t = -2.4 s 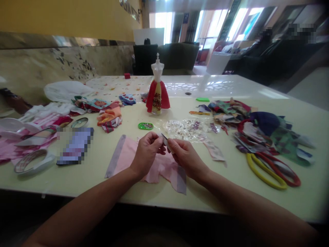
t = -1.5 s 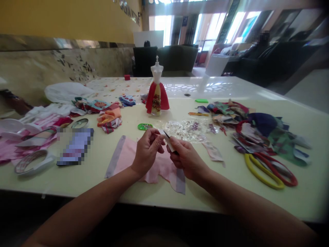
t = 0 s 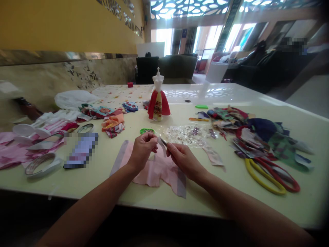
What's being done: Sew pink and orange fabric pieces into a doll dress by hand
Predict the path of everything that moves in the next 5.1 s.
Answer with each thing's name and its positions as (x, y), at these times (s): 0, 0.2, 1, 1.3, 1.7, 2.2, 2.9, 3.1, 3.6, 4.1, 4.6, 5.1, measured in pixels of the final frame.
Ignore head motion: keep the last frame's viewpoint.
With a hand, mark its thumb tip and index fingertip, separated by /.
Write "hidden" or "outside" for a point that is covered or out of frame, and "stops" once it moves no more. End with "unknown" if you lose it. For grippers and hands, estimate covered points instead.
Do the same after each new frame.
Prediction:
black thread snips: (166, 145) (165, 146) (169, 142) (169, 143) (171, 143) (166, 146) (167, 145) (167, 145) (170, 147) (173, 142) (172, 142) (174, 145)
wide white tape piece: (161, 144) (160, 145) (158, 143) (160, 144) (158, 142) (162, 146) (165, 148) (165, 147) (166, 148) (114, 144) (102, 156) (49, 165)
left hand: (158, 139)/(156, 141) (158, 139)/(156, 140) (154, 136)/(152, 137) (156, 137)/(153, 139) (154, 137)/(151, 139) (159, 138)/(156, 141) (165, 143)/(163, 146) (166, 143)/(163, 147) (165, 143)/(162, 146) (113, 138)/(110, 138) (102, 150)/(103, 148) (45, 151)/(49, 149)
right hand: (166, 142)/(169, 157) (166, 142)/(168, 158) (170, 140)/(170, 155) (170, 139)/(170, 154) (171, 138)/(172, 153) (167, 142)/(169, 158) (168, 142)/(168, 156) (168, 142)/(170, 156) (169, 141)/(172, 155) (172, 138)/(174, 151) (171, 138)/(173, 152) (171, 140)/(172, 153)

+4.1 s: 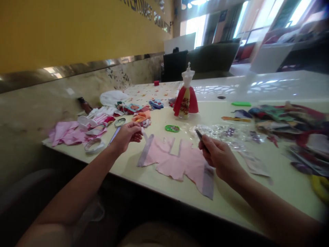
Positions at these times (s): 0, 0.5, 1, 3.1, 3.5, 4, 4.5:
black thread snips: (202, 139) (201, 139) (202, 142) (199, 143) (200, 143) (201, 148) (204, 145)
wide white tape piece: (144, 134) (134, 144) (101, 145) (101, 158) stops
thin white tape strip: hidden hidden hidden hidden hidden (187, 151) (187, 141)
left hand: (144, 130)/(141, 129) (133, 139)/(134, 138) (97, 134)/(99, 133) (100, 163)/(101, 163) (107, 166)/(107, 166) (167, 145)/(168, 141) (184, 149)/(180, 150)
right hand: (202, 134)/(202, 149) (200, 135)/(201, 149) (199, 137)/(200, 151) (197, 139)/(197, 151) (197, 137)/(198, 150) (202, 138)/(202, 158) (205, 134)/(201, 152)

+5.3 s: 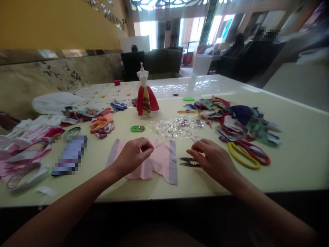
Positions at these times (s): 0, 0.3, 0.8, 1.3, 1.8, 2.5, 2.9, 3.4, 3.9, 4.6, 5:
thin white tape strip: (161, 144) (165, 142) (165, 140) (167, 136) (164, 142) (165, 141) (165, 142) (166, 142) stops
left hand: (152, 148)/(152, 152) (154, 141)/(152, 145) (156, 137)/(154, 141) (157, 137)/(156, 135) (152, 142)/(155, 142) (152, 143)/(155, 144) (154, 144)/(159, 143) (156, 146)/(158, 147) (156, 146)/(158, 147) (155, 145)/(159, 145) (156, 147)/(164, 145)
right hand: (187, 150)/(193, 155) (174, 135)/(176, 146) (174, 139)/(177, 142) (177, 134)/(178, 135) (172, 138)/(174, 141) (173, 138)/(175, 142) (174, 139)/(176, 143) (176, 139)/(177, 142) (176, 136)/(179, 140) (177, 141)/(174, 145) (178, 140)/(175, 142)

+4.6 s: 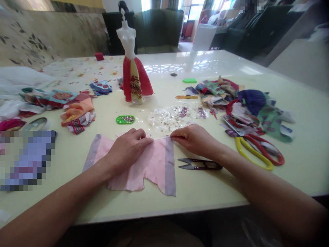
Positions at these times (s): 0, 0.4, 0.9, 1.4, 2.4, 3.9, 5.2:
thin white tape strip: (162, 138) (164, 138) (163, 137) (164, 137) (170, 129) (163, 134) (162, 138)
left hand: (147, 143)/(152, 142) (147, 145)/(158, 142) (151, 148)/(160, 145) (151, 149)/(161, 144) (150, 151)/(160, 145) (149, 135)/(151, 137) (149, 139)/(150, 143)
right hand: (175, 137)/(171, 141) (175, 135)/(172, 138) (173, 135)/(171, 138) (175, 133)/(173, 137) (180, 125)/(177, 125) (176, 131)/(178, 133) (177, 135)/(174, 139)

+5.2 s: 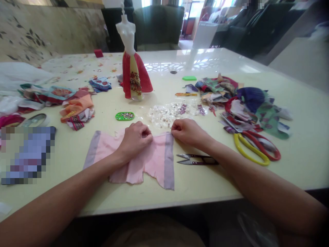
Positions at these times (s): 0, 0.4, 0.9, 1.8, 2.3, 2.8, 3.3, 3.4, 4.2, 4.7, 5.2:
left hand: (149, 135)/(149, 139) (149, 136)/(149, 139) (149, 135)/(149, 139) (151, 130)/(151, 134) (150, 131)/(151, 134) (151, 129)/(151, 131) (151, 130)/(151, 133) (151, 130)/(151, 134) (151, 131)/(151, 134) (149, 133)/(150, 136) (151, 132)/(152, 133)
right hand: (177, 132)/(174, 135) (176, 131)/(174, 134) (174, 129)/(174, 133) (174, 127)/(174, 130) (175, 127)/(173, 125) (172, 138)/(172, 144) (172, 136)/(167, 138) (172, 134)/(167, 136) (169, 135)/(163, 133) stops

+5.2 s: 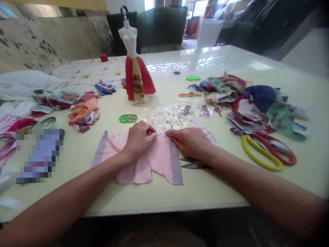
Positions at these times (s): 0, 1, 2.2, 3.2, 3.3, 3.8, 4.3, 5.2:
thin white tape strip: (163, 133) (164, 134) (164, 134) (162, 136) (162, 136) (162, 140) (164, 141) hidden
pink fabric piece with gray edges: (143, 162) (143, 162) (143, 162) (143, 162) (143, 162) (139, 166) (138, 168) (128, 167)
left hand: (154, 134)/(155, 135) (154, 135)/(155, 139) (151, 133)/(160, 132) (149, 146)/(155, 139) (147, 147)/(154, 140) (141, 164)/(147, 157) (158, 174)/(167, 148) (159, 180)/(165, 148)
right hand: (172, 137)/(167, 136) (173, 137)/(167, 135) (176, 136)/(168, 135) (177, 139)/(168, 134) (176, 139)/(170, 135) (177, 135)/(179, 140) (174, 146)/(168, 143) (176, 172)/(168, 145)

